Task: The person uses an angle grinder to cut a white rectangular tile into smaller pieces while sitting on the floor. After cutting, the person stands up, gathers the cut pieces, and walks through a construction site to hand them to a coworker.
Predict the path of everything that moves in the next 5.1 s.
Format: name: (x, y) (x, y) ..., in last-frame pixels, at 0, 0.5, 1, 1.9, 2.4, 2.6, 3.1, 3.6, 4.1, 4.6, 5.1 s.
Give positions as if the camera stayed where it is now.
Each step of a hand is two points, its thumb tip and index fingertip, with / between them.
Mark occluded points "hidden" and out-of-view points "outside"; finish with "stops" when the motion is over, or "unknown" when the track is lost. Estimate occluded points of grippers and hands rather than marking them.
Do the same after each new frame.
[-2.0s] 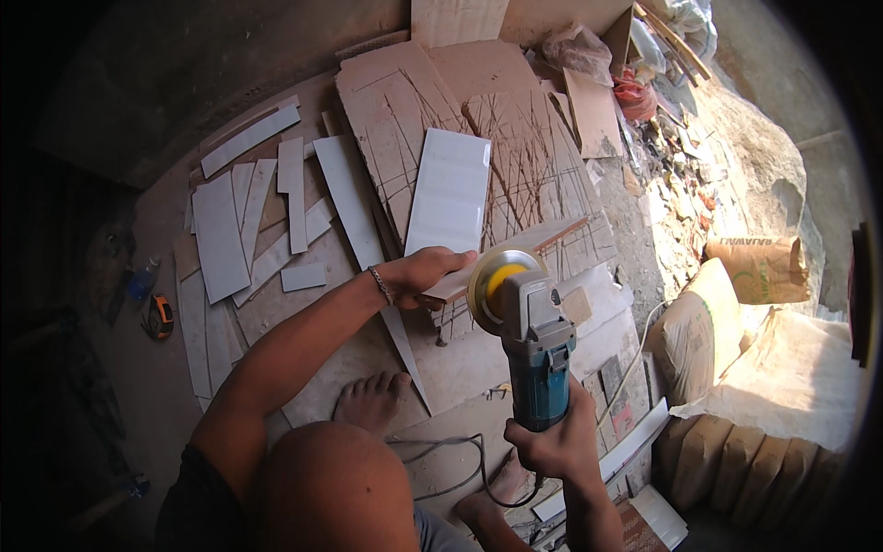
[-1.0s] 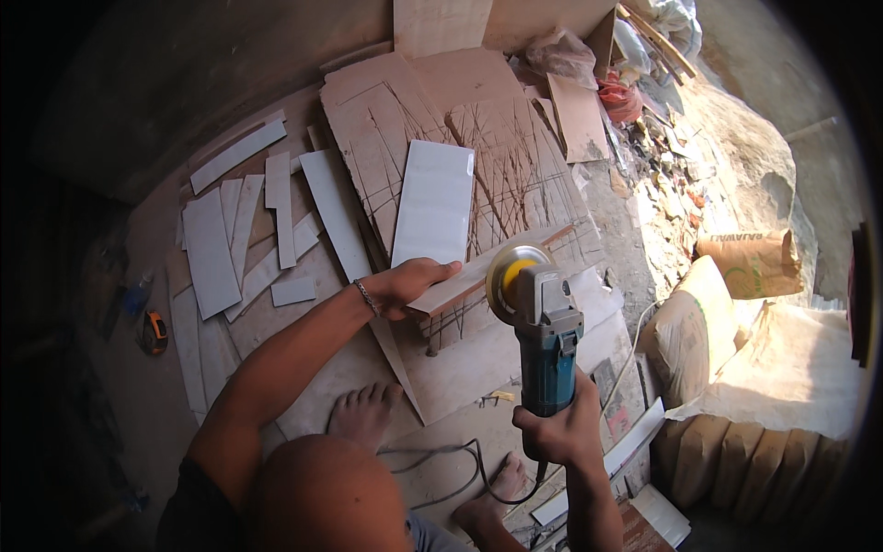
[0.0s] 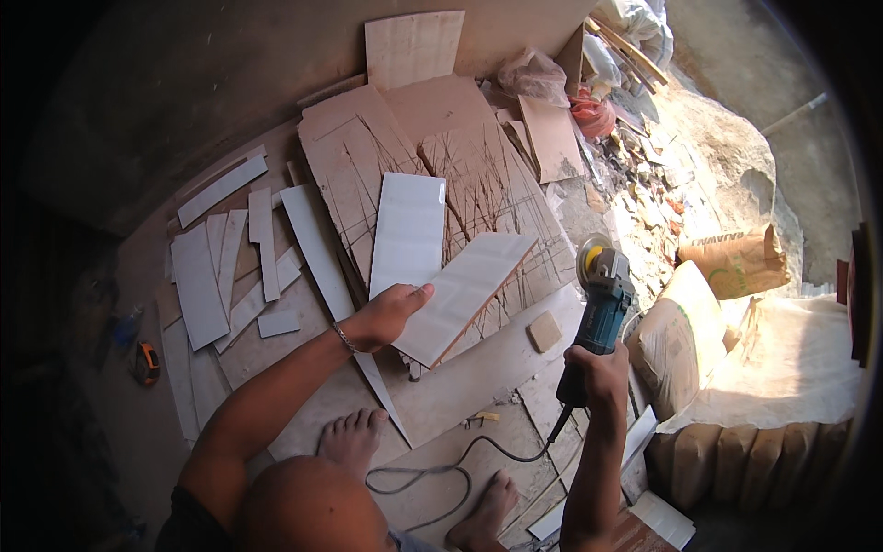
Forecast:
teal angle grinder: (602, 315) (606, 345) (594, 337) (566, 348) (552, 352) (528, 355) (455, 356) (437, 348) (470, 326) (502, 302) (532, 276)
narrow white rectangular tile: (462, 295) (494, 266) (492, 275) (455, 276) stops
wide white rectangular tile: (408, 235) (408, 235) (408, 235) (403, 237) (417, 245) (432, 266) (448, 247) (443, 246) (405, 286) (425, 271) (428, 268)
left hand: (433, 283)/(430, 316) (473, 265)/(456, 274) (466, 302)/(453, 290) (369, 234)/(376, 266) (386, 263)/(380, 291) (401, 291)/(392, 313) stops
right hand: (573, 350)/(581, 349) (568, 382)/(573, 376) (550, 385)/(557, 376) (524, 392)/(536, 382) (514, 425)/(532, 405) (501, 439)/(516, 412) (460, 433)/(477, 399) (445, 424)/(463, 390) (466, 401)/(482, 368) (491, 371)/(505, 351) (513, 334)/(529, 318)

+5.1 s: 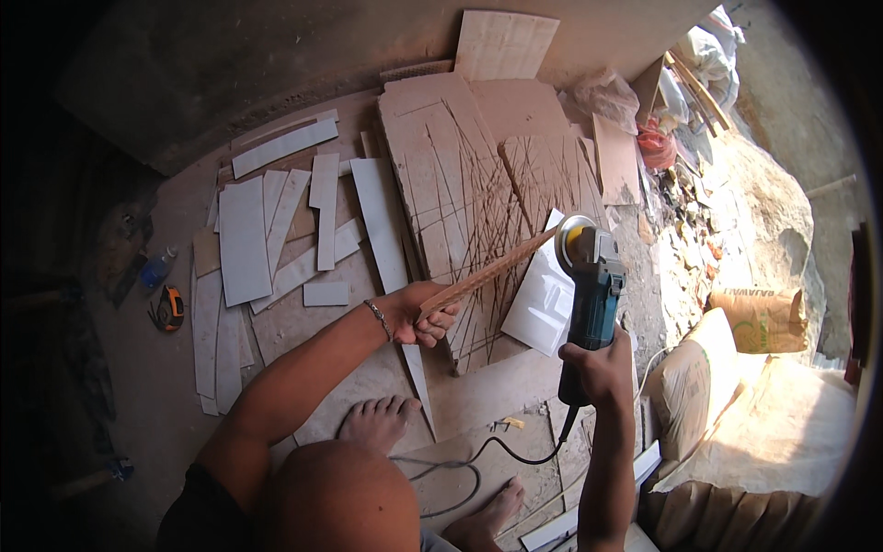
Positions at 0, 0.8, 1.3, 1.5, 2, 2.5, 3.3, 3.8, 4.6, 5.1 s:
teal angle grinder: (593, 297) (602, 334) (584, 336) (576, 334) (588, 335) (557, 308) (549, 274) (444, 154) (429, 124) (427, 130)
narrow white rectangular tile: (544, 290) (544, 290) (544, 290) (544, 290) (544, 290) (544, 290) (544, 290) (544, 290) (544, 290) (561, 278)
wide white rectangular tile: (494, 268) (460, 250) stops
left hand: (459, 289)/(445, 308) (426, 251)/(415, 270) (493, 414)/(492, 372) (532, 439)/(538, 423) (527, 414)/(530, 393) (521, 388)/(519, 366) (525, 377)/(519, 346) (426, 227)/(405, 209) (421, 184)/(399, 160) (443, 302)/(436, 254)
right hand: (566, 349)/(581, 336) (561, 379)/(572, 370) (539, 382)/(549, 374) (531, 373)/(540, 368) (536, 362)/(575, 338) (529, 331)/(585, 306) (518, 312)/(525, 286) (489, 301)/(486, 281) (472, 331)/(478, 318) (528, 322)/(569, 324)

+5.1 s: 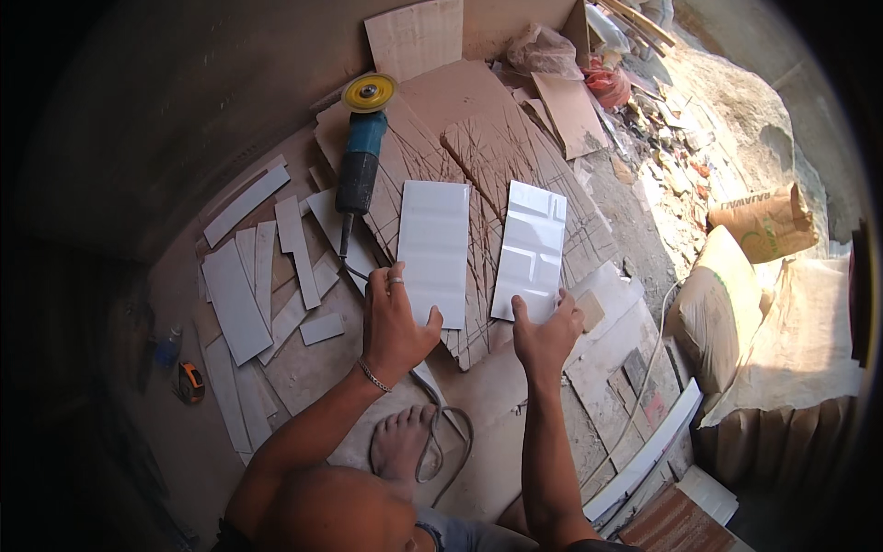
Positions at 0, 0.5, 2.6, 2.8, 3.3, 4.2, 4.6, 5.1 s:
narrow white rectangular tile: (530, 251) (536, 255) (442, 246) (437, 240) (432, 245) (453, 237) (710, 280) hidden
wide white rectangular tile: (433, 253) (433, 253) hidden hidden (417, 275) (444, 275) (685, 310) hidden
plain white rectangular tile: (236, 302) (236, 302) (236, 302) (236, 302) (236, 302) (244, 323) (370, 437) hidden
left hand: (427, 307)/(405, 263) (474, 352)/(464, 312) (439, 293)/(424, 279) (446, 299)/(427, 282) (290, 291)/(247, 286) (277, 367)/(246, 338) (442, 526)/(341, 426) unknown
right hand: (519, 301)/(562, 290) (547, 300)/(542, 310) (470, 283)/(486, 293) (465, 293)/(496, 291) (428, 292)/(495, 254) (461, 299)/(497, 274) (735, 446)/(633, 356) unknown

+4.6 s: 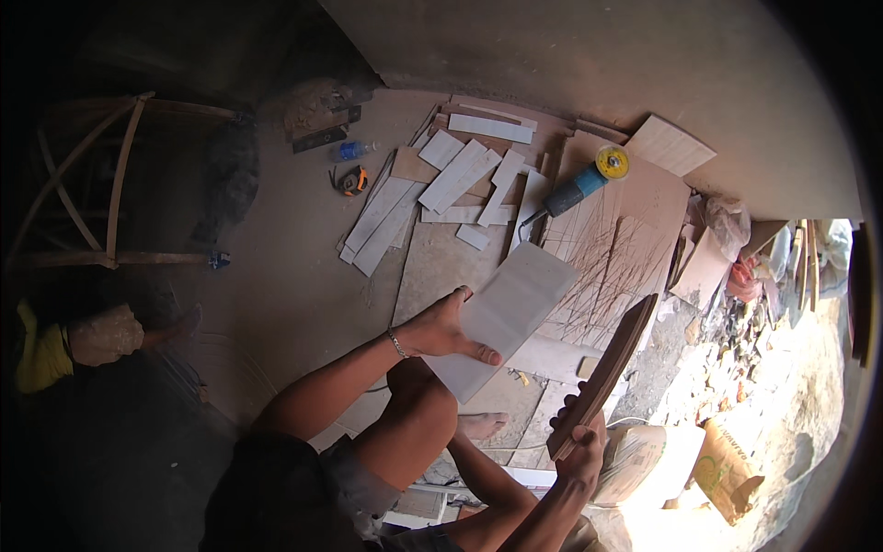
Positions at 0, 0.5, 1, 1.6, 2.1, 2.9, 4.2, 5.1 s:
narrow white rectangular tile: (610, 373) outside outside (53, 448) (50, 411) (52, 354) (57, 313) (56, 289)
wide white rectangular tile: (600, 373) outside outside (66, 469) (54, 424) (54, 359) (57, 317) (56, 292)
plain white rectangular tile: (499, 320) outside outside (69, 476) (52, 428) (54, 362) (56, 319) (54, 293)
left hand: (494, 364)/(472, 302) outside/(467, 527) (205, 549)/(213, 517) (63, 473)/(64, 454) (41, 418)/(49, 401) (48, 350)/(54, 337) (54, 311)/(58, 302) (53, 288)/(58, 282)
right hand: (579, 427)/(582, 384) outside unknown

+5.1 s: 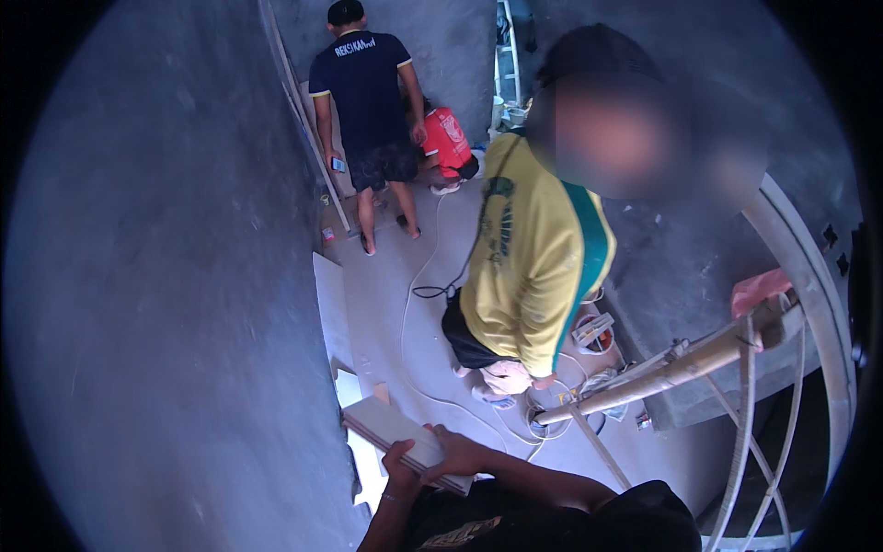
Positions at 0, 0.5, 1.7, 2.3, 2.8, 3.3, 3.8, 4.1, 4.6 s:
narrow white rectangular tile: (406, 440) (406, 299) (496, 178) (511, 138) (484, 124) (493, 133) (469, 131) (440, 133) (434, 118)
wide white rectangular tile: (400, 450) (401, 303) (494, 178) (509, 138) (479, 125) (492, 134) (468, 131) (438, 134) (433, 119)
plain white rectangular tile: (397, 453) (397, 305) (492, 177) (506, 138) (477, 125) (490, 134) (467, 132) (437, 135) (431, 119)
left hand: (407, 440)/(420, 424) (406, 281)/(420, 294) (507, 172)/(506, 183) (515, 132)/(518, 140) (483, 125)/(492, 131) (495, 121)/(495, 130) (461, 119)/(467, 128) (433, 126)/(441, 135) (427, 108)/(434, 117)
right hand: (421, 480)/(432, 426) (405, 327)/(418, 313) (484, 174)/(493, 190) (505, 137)/(511, 149) (486, 111)/(488, 127) (496, 130)/(491, 140) (472, 129)/(464, 140) (441, 127)/(439, 140) (439, 116)/(431, 126)

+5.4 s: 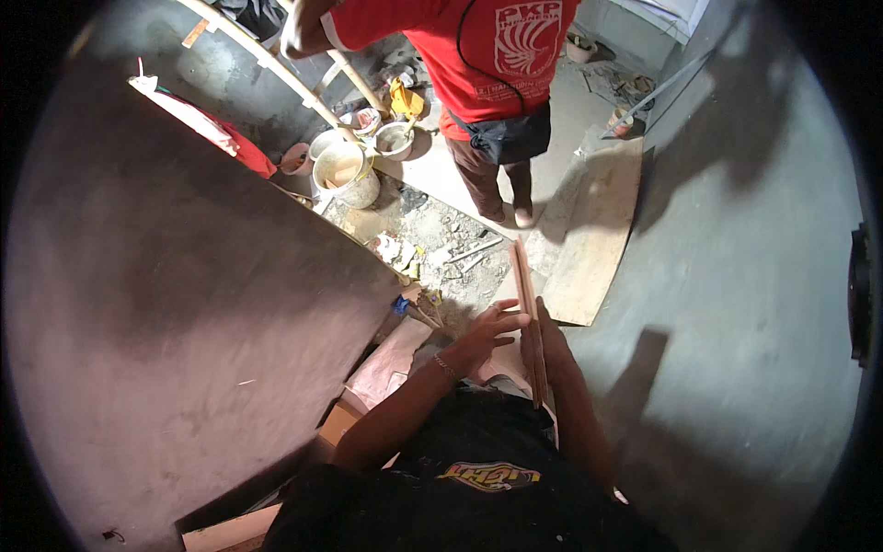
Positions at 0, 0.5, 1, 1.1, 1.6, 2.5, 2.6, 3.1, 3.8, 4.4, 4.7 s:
narrow white rectangular tile: (528, 320) (561, 252) (562, 146) (565, 122) (571, 79) (561, 51) (560, 43) (537, 21) (474, 32) (405, 42) (380, 47)
wide white rectangular tile: (526, 322) (559, 252) (560, 146) (564, 123) (569, 80) (560, 52) (560, 44) (537, 22) (474, 34) (407, 45) (383, 49)
plain white rectangular tile: (521, 323) (556, 253) (557, 147) (561, 124) (568, 81) (559, 53) (559, 45) (536, 23) (474, 35) (409, 45) (385, 49)
left hand: (520, 314)/(520, 304) (556, 232)/(554, 230) (564, 125)/(565, 139) (564, 102)/(567, 115) (554, 57)/(547, 69) (477, 33)/(466, 27) (471, 32)/(461, 28) (490, 25)/(483, 25) (457, 22)/(449, 34) (411, 22)/(417, 29) (386, 30)/(388, 37)
right hand: (542, 299)/(516, 325) (568, 233)/(548, 245) (565, 145)/(552, 160) (566, 118)/(557, 135) (567, 76)/(562, 89) (560, 45)/(564, 57) (558, 37)/(565, 48) (536, 18)/(545, 26) (468, 22)/(476, 41) (402, 46)/(418, 55) (379, 49)/(395, 53)

